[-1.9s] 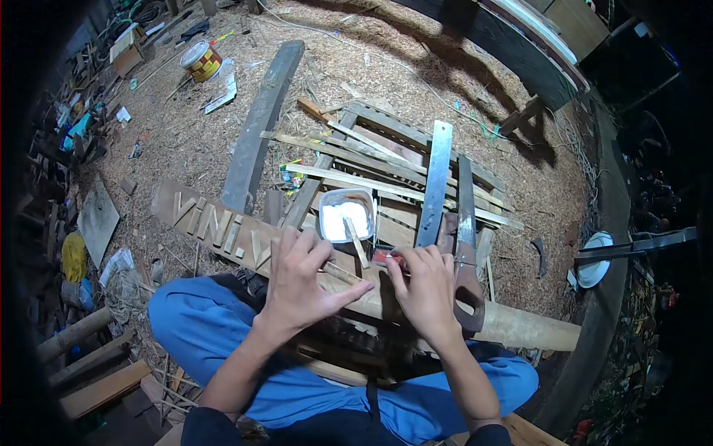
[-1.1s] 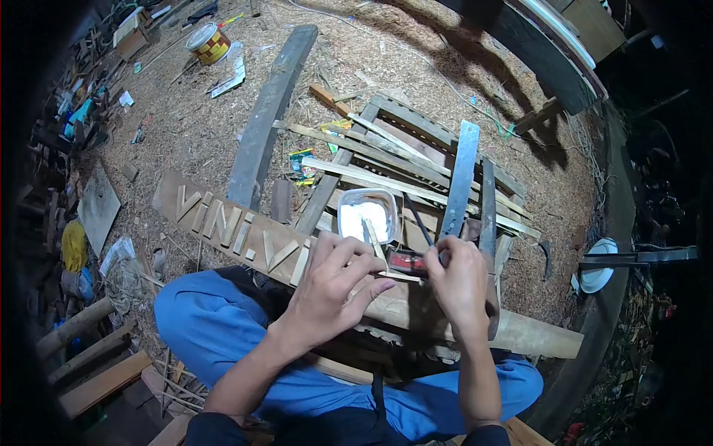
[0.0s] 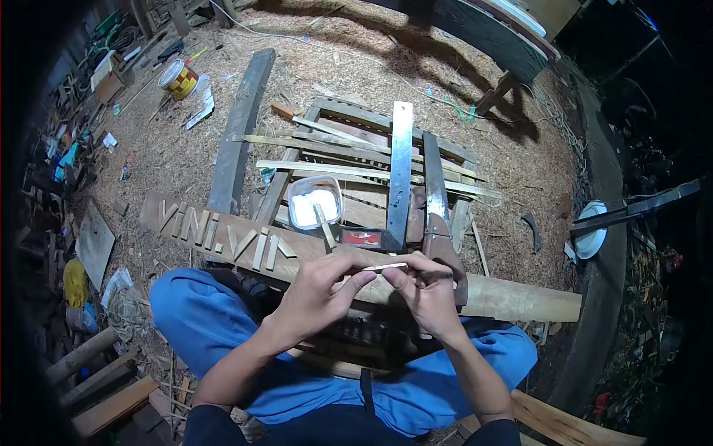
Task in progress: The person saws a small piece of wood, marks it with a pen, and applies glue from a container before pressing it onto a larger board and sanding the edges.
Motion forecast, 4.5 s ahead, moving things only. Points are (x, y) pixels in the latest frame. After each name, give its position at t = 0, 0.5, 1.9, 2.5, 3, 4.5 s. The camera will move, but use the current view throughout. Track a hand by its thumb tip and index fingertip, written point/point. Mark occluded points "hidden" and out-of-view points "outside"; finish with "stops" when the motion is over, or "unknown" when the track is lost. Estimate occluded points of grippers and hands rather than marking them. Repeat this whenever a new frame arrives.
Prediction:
small thin wood strip: (381, 268) (381, 268) (378, 293) (376, 294) (370, 291) (363, 310)
black pen: (437, 275) (441, 291) (448, 295) (452, 294) (437, 297) (433, 289)
left hand: (369, 274)/(369, 263) (375, 275)/(368, 264) (363, 283)/(374, 257) (365, 289)/(375, 254) (386, 325)/(376, 240) (385, 339)/(356, 271)
right hand: (383, 270)/(383, 263) (383, 270)/(388, 264) (382, 309)/(382, 310) (381, 312)/(378, 311) (370, 310)/(369, 311) (400, 288)/(394, 285)

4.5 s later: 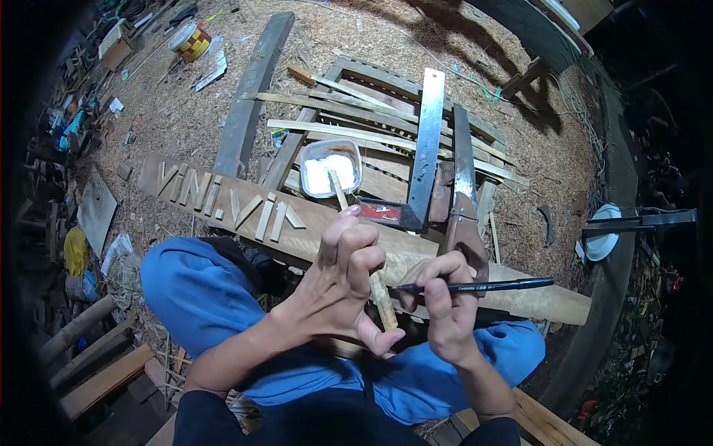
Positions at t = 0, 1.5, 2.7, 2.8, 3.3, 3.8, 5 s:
small thin wood strip: (381, 299) (384, 299) (382, 299) (382, 300) (381, 301) (381, 301) (379, 270)
black pen: (474, 287) (472, 316) (472, 323) (470, 326) (469, 327) (469, 327) (457, 308)
left hand: (402, 332)/(378, 253) (404, 332)/(383, 256) (404, 342)/(381, 259) (404, 341)/(380, 259) (400, 344)/(380, 258) (401, 343)/(380, 257) (393, 278)/(368, 248)
right hand: (429, 278)/(420, 273) (402, 303)/(411, 297) (402, 305)/(409, 300) (400, 307)/(408, 300) (398, 306)/(406, 299) (400, 305)/(407, 298) (394, 275)/(388, 294)

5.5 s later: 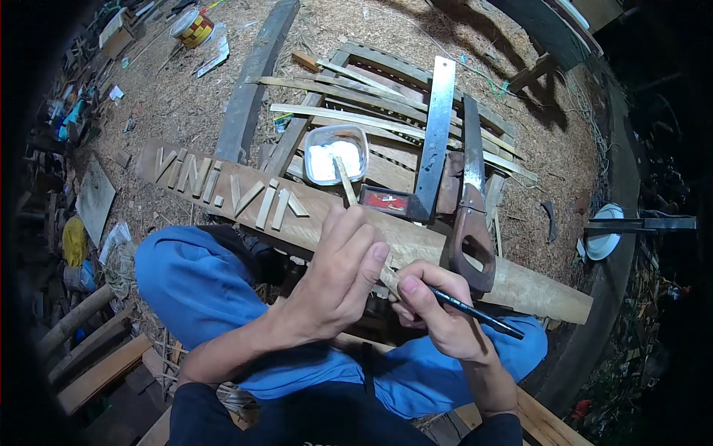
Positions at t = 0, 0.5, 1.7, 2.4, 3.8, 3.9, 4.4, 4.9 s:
small thin wood strip: (389, 278) (396, 273) (396, 257) (383, 267) (368, 269) stops
black pen: (466, 309) (463, 307) (463, 305) (465, 313) (456, 297) (456, 295) stops
left hand: (385, 245)/(375, 251) (387, 257)/(382, 246) (379, 252)/(375, 242) (395, 285)/(362, 249) (376, 284)/(355, 253) (375, 284)/(355, 253) (380, 284)/(354, 253) (381, 284)/(354, 253)
right hand: (406, 280)/(390, 296) (405, 282)/(401, 282) (404, 266)/(408, 256) (415, 268)/(399, 257) (381, 285)/(382, 272) (381, 284)/(382, 272) (384, 280)/(383, 268) (386, 278)/(385, 266)

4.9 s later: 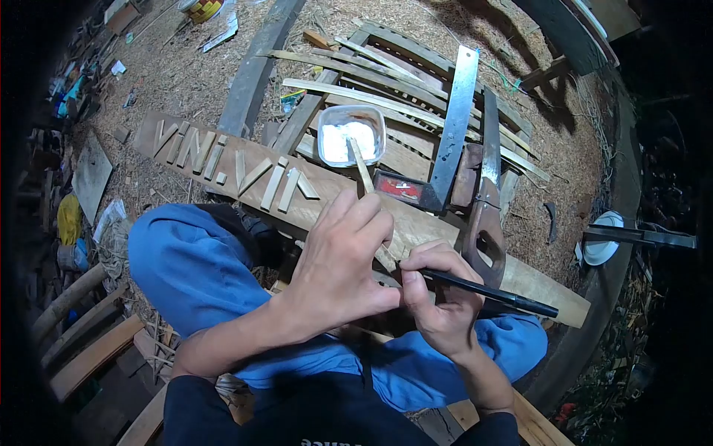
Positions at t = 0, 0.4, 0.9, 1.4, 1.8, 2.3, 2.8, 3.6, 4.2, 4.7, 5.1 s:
small thin wood strip: (385, 260) (384, 259) (385, 259) (384, 258) (384, 257) (384, 257) (384, 257) (385, 258) (392, 259) (390, 208) (391, 192)
black pen: (480, 290) (479, 288) (479, 286) (477, 285) (476, 284) (476, 283) (477, 282) (479, 280) (476, 233) (433, 167) (398, 151)
right hand: (404, 270)/(404, 258) (401, 269)/(402, 259) (400, 271)/(401, 261) (397, 272)/(398, 262) (397, 272)/(399, 262) (397, 273)/(398, 262) (398, 274)/(398, 264) (403, 267)/(404, 257) (420, 237)/(423, 238) (424, 200)/(441, 186) (419, 185)/(429, 162)

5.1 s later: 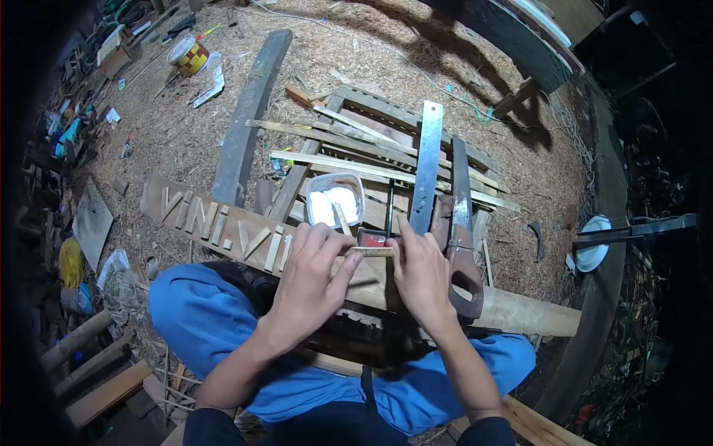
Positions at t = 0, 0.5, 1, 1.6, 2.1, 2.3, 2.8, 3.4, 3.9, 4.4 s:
small thin wood strip: (371, 251) (394, 275) (413, 282) (488, 298) (496, 303) (494, 302) stops
hand saw with wooden handle: (461, 226) (461, 226) (467, 238) (502, 299) (489, 301) stops
left hand: (356, 258)/(349, 245) (386, 270)/(387, 257) (402, 272)/(401, 266) (481, 289)/(486, 280) (481, 300)/(490, 289) (484, 295)/(488, 285) (485, 292)/(485, 284) stops
right hand: (395, 240)/(403, 218) (413, 289)/(415, 275) (446, 297)/(475, 270) (487, 359)/(503, 343) (469, 357)/(491, 341) (471, 355)/(493, 338) (465, 354)/(485, 337) stops

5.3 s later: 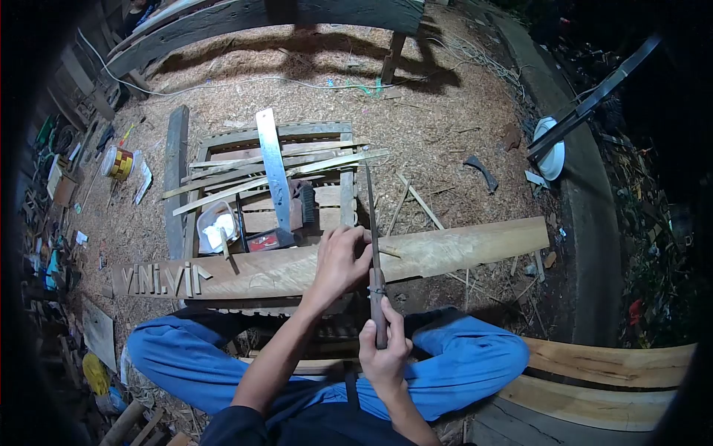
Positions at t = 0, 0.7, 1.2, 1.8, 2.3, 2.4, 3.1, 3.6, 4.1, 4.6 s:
hand saw with wooden handle: (375, 256) (377, 254) (376, 254) (381, 273) (381, 279) (379, 262) (379, 269) (378, 268) (374, 258) (371, 256)
right hand: (366, 317)/(382, 293) (373, 320)/(387, 298) (372, 319)/(387, 296) (374, 323)/(388, 301) (376, 328)/(391, 307) (376, 322)/(390, 300) (381, 322)/(395, 302) (378, 321)/(390, 302) (375, 314)/(387, 295) (368, 319)/(382, 298)

